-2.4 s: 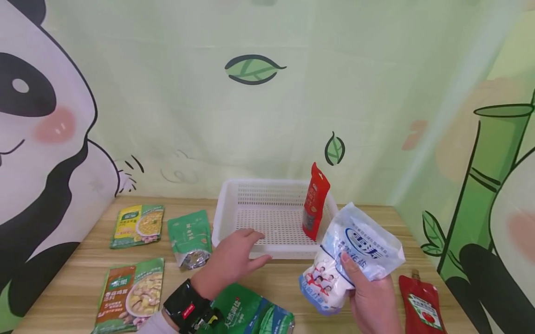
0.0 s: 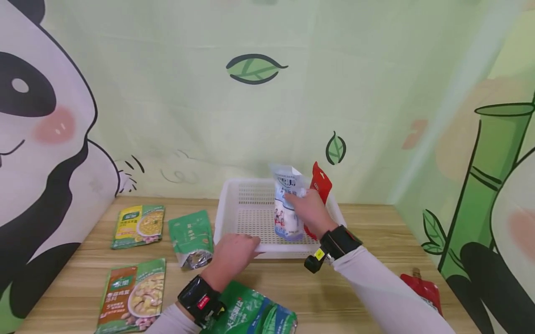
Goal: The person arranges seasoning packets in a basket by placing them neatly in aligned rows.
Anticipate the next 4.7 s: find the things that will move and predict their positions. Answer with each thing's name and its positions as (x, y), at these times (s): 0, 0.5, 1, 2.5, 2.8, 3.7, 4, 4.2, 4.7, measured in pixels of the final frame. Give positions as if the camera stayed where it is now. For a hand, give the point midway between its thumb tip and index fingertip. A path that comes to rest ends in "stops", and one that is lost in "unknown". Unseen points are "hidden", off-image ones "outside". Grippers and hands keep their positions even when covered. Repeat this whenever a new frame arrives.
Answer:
right hand: (280, 192) (282, 190) (288, 192) (287, 209) (288, 209) (291, 207) (291, 206) (293, 207) (294, 210)

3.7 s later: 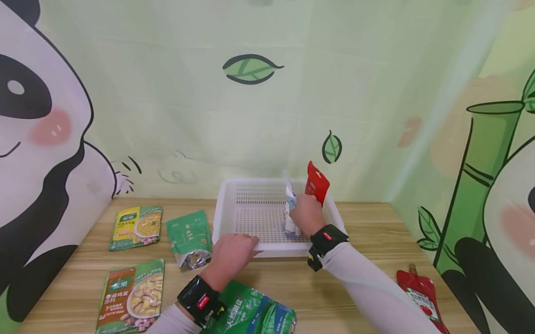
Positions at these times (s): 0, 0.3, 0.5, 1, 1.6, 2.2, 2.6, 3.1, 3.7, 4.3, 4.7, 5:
left hand: (256, 242) (256, 242) (256, 242) (256, 243) (256, 242) (256, 242) (256, 242) (255, 243) (244, 245) (225, 265) (210, 273) (209, 271)
right hand: (288, 206) (289, 205) (290, 206) (292, 209) (293, 217) (295, 232) (294, 248) (297, 244) stops

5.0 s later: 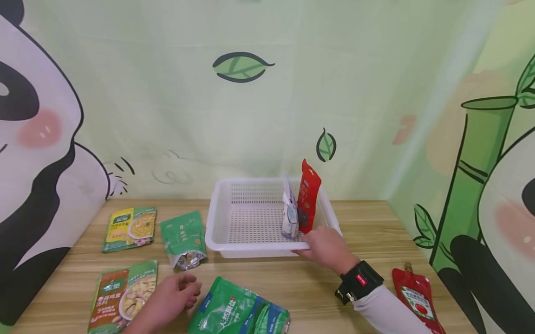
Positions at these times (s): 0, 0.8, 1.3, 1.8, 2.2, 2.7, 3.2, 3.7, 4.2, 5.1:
dark green salt pouch with blue stripe: (240, 310) (240, 310) (240, 309) (240, 309) (243, 310) (247, 312) (243, 304) (244, 295) (247, 283) (257, 276)
left hand: (203, 272) (214, 276) (220, 277) (230, 283) (233, 292) (237, 290) (240, 280) (246, 270) (246, 259) (258, 252)
right hand: (292, 243) (290, 242) (291, 243) (291, 242) (291, 242) (291, 242) (291, 245) (281, 242) (264, 257) (248, 273)

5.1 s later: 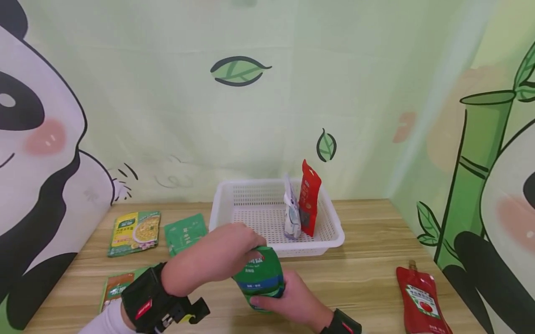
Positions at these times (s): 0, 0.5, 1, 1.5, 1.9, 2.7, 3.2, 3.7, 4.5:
dark green salt pouch with blue stripe: (258, 276) (266, 265) (270, 247) (268, 241) (256, 238) (249, 241) (245, 236) (245, 231) (247, 211)
left hand: (260, 253) (256, 225) (259, 244) (271, 244) (271, 241) (251, 242) (245, 235) (245, 228) (248, 211)
right hand: (251, 273) (255, 263) (261, 253) (262, 256) (253, 258) (255, 261) (283, 242) (287, 247) (289, 243)

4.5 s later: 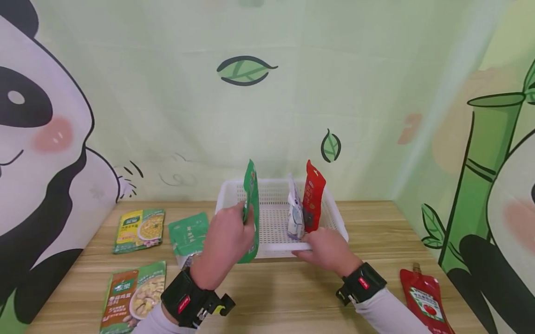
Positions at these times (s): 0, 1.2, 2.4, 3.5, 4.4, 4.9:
dark green salt pouch with blue stripe: (251, 211) (268, 203) (278, 207) (283, 204) (281, 208) (281, 208)
left hand: (252, 210) (266, 197) (275, 201) (287, 210) (274, 221) (266, 235)

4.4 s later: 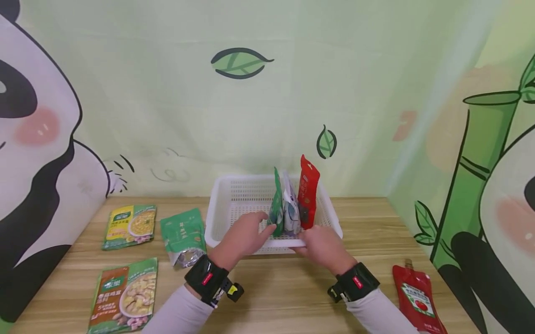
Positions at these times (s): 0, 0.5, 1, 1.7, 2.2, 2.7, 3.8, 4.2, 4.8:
light green pouch with silver bottom: (182, 238) (182, 238) (182, 238) (187, 236) (186, 235) (186, 235) (190, 233) (191, 232) (189, 228)
left hand: (269, 218) (260, 232) (243, 227) (183, 235) (187, 239) (187, 239) (198, 239) (197, 239) (192, 236)

